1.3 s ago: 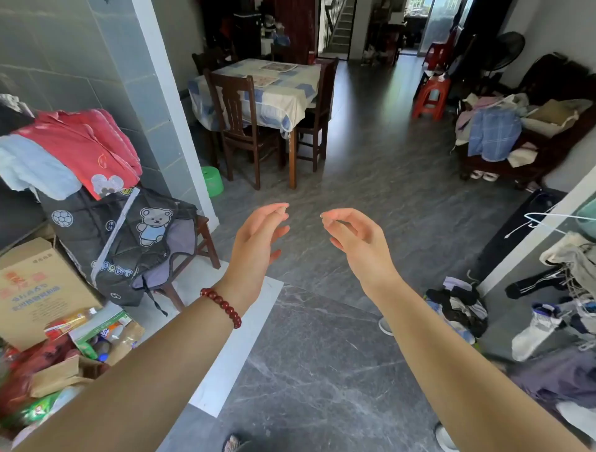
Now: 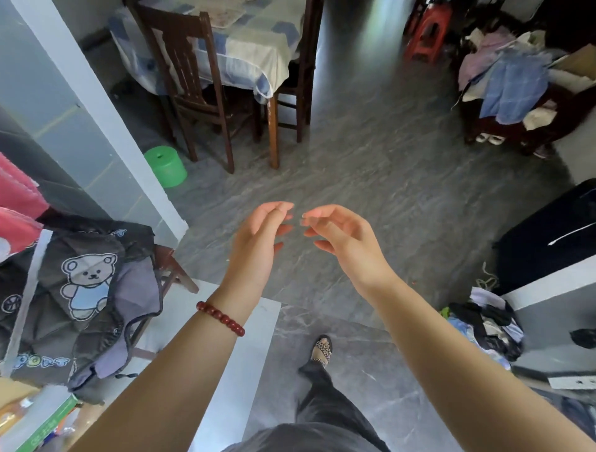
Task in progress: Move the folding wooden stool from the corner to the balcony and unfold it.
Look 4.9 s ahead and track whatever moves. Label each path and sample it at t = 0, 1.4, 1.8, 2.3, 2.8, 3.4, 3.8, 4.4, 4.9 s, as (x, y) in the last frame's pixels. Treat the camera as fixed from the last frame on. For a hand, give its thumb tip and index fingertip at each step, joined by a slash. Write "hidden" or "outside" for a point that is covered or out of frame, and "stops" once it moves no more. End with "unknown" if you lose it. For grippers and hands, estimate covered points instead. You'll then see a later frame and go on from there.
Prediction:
left hand: (288, 204)/(300, 205) (423, 37)/(426, 40) (440, 28)/(445, 29) (472, 10)/(478, 11) outside outside outside outside outside
right hand: (310, 218)/(302, 219) (422, 59)/(421, 52) (442, 37)/(443, 31) (480, 14)/(481, 10) outside outside outside outside outside

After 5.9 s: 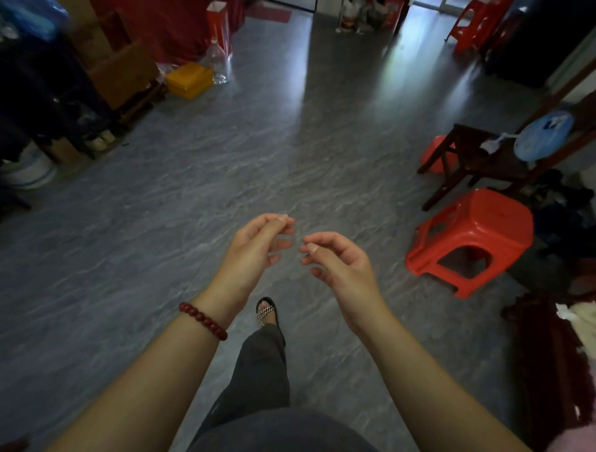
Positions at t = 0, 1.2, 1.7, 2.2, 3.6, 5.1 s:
left hand: (283, 215)/(296, 221) (243, 12)/(249, 15) outside outside outside (94, 20)/(91, 19)
right hand: (304, 246)/(302, 242) (248, 20)/(246, 11) outside outside outside (105, 15)/(98, 17)

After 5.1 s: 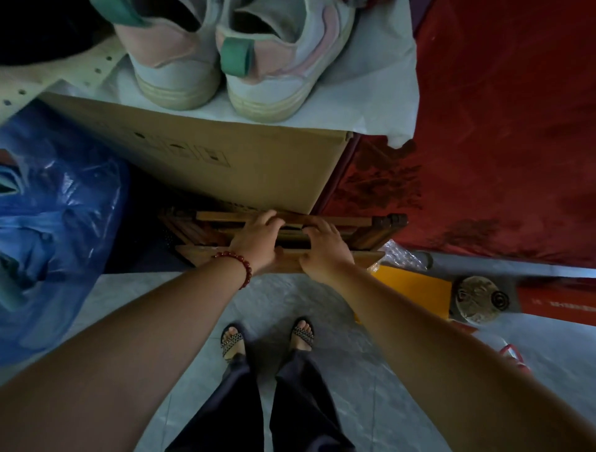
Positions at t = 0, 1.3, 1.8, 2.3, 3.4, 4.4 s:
folding wooden stool: (287, 242) (287, 242) (287, 242) (287, 242) outside outside
right hand: (304, 255)/(305, 222) (305, 308)/(310, 306) (290, 345)/(308, 331) (203, 416)/(230, 383) outside unknown

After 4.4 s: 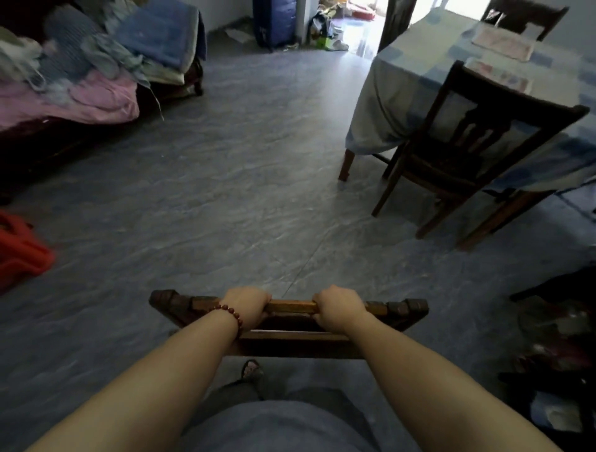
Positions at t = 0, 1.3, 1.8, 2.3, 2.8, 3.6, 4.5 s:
folding wooden stool: (289, 322) (272, 194) (270, 168) (277, 138) (283, 115) (293, 88) (318, 69)
left hand: (270, 308)/(264, 303) (239, 95)/(238, 98) (247, 59)/(246, 62) (260, 30)/(257, 34) (264, 4)/(262, 8) outside outside
right hand: (312, 313)/(319, 309) (265, 100)/(268, 102) (268, 68)/(272, 71) (278, 35)/(280, 40) (279, 10)/(281, 14) outside outside

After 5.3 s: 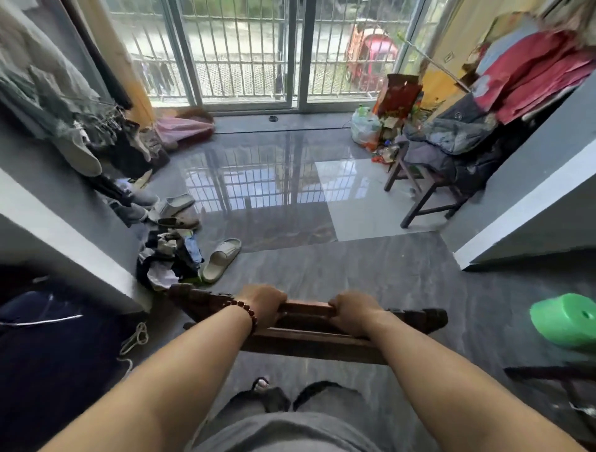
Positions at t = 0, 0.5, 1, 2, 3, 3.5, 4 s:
folding wooden stool: (305, 324) (304, 215) (305, 149) (299, 82) (295, 99) stops
left hand: (285, 308)/(280, 302) (288, 200)/(286, 201) (294, 141)/(291, 144) (290, 79)/(290, 83) (289, 98)/(289, 100) stops
right hand: (324, 313)/(330, 312) (321, 208)/(323, 211) (320, 144)/(321, 147) (310, 80)/(311, 85) (305, 99)/(305, 100) stops

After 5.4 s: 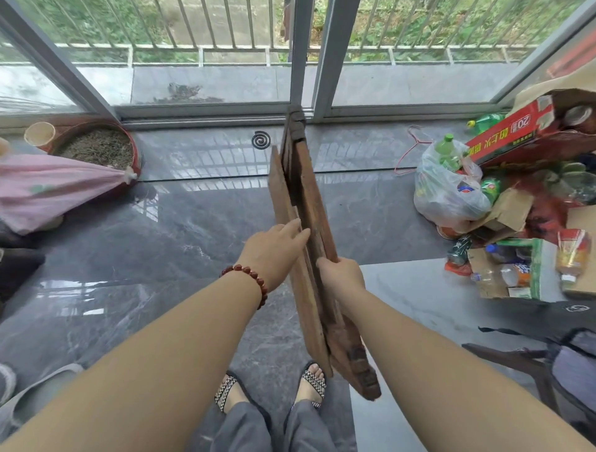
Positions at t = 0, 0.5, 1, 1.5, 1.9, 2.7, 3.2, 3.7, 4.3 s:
folding wooden stool: (312, 250) (311, 241) (310, 243) (310, 247) (317, 278) (331, 335) (323, 348) (316, 332) (319, 321)
left hand: (289, 247)/(308, 220) (314, 282)/(312, 286) (303, 325)/(313, 304) (306, 354)/(317, 320) (316, 392)/(322, 340) (330, 393)/(324, 362) (322, 365)/(321, 345) (310, 360)/(304, 337) (308, 346)/(312, 345)
right hand: (321, 261)/(317, 270) (303, 247)/(308, 266) (320, 276)/(309, 295) (323, 328)/(318, 328) (330, 356)/(327, 337) (332, 369)/(332, 344) (323, 381)/(328, 348) (317, 362)/(320, 340) (320, 342)/(319, 333)

